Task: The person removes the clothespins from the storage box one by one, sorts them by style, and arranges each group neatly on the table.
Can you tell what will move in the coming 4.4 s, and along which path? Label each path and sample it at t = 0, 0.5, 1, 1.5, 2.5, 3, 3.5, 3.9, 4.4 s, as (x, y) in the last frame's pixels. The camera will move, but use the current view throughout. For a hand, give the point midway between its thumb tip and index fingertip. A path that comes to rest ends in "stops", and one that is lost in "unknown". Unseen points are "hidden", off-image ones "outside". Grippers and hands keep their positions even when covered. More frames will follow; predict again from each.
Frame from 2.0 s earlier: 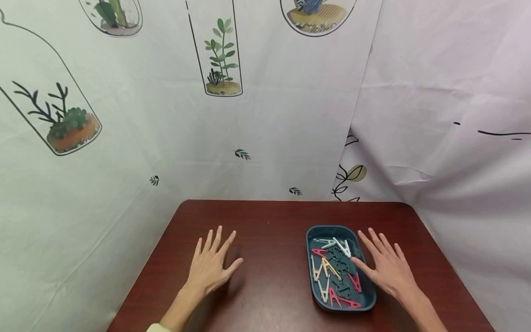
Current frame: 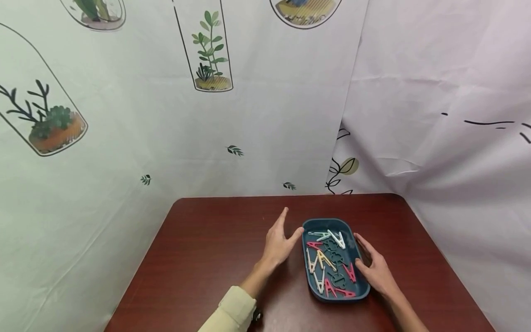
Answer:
red clothespin: (350, 273) (350, 273) (350, 273) (350, 273) (352, 277) (352, 277) (355, 279) (357, 279) (359, 280)
left hand: (291, 219) (318, 227) (336, 241) (343, 255) (345, 269) (344, 271) (346, 273) (351, 272) (354, 274)

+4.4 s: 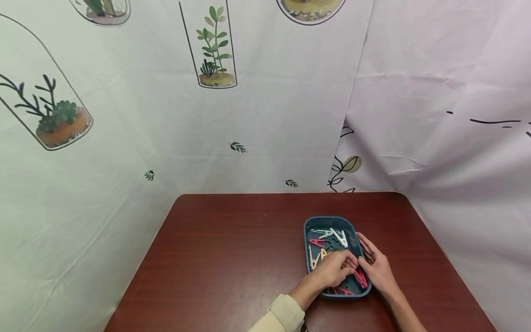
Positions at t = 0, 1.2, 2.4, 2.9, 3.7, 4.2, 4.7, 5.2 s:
red clothespin: (360, 278) (343, 249) (281, 216) (274, 223) stops
left hand: (355, 271) (334, 251) (272, 219) (265, 226) (263, 228) (262, 227) (261, 226) (259, 222)

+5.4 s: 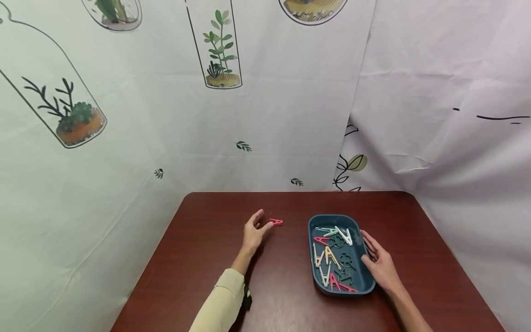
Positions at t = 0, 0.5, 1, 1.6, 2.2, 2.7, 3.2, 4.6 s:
red clothespin: (322, 241) (322, 241) (322, 241) (322, 241) (323, 240) (324, 240) (326, 239) (337, 244)
left hand: (263, 218) (268, 207) (293, 206) (316, 217) (328, 229) (325, 235) (325, 236) (335, 243)

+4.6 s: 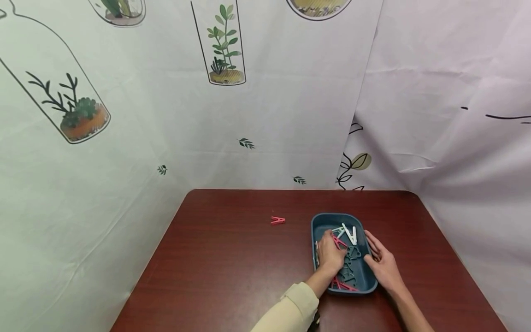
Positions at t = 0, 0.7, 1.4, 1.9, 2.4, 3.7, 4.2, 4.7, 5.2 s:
red clothespin: (339, 243) (342, 247) (342, 238) (346, 235) (347, 231) (351, 237) (347, 233) (321, 223) (301, 220)
left hand: (338, 242) (341, 246) (341, 235) (344, 232) (346, 229) (348, 234) (343, 232) (317, 222) (293, 220)

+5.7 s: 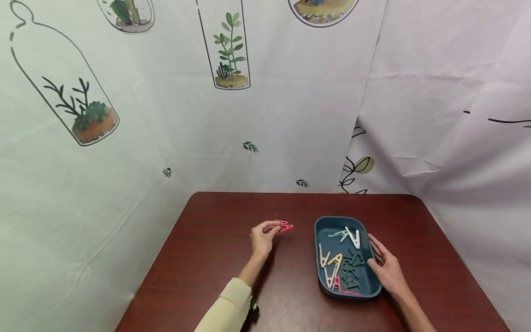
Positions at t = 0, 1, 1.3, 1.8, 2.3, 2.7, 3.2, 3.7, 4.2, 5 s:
left hand: (277, 227) (273, 233) (273, 233) (272, 232) (267, 227) (261, 220) (272, 213) (296, 218) (322, 236) (352, 273)

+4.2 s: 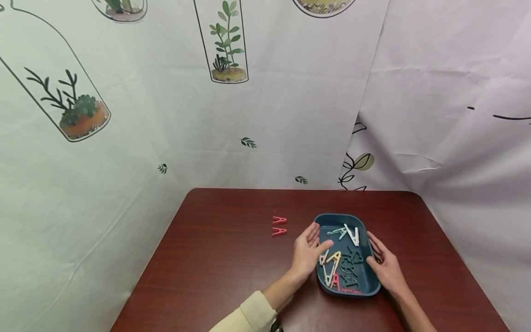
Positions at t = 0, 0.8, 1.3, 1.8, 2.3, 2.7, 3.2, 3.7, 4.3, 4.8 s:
red clothespin: (349, 290) (349, 290) (349, 290) (351, 292) (352, 290) (357, 288) (359, 287) (360, 287) (358, 288) (349, 284)
left hand: (321, 234) (351, 272) (352, 288) (349, 294) (349, 294) (352, 293) (353, 290) (353, 288) (351, 289) (341, 282)

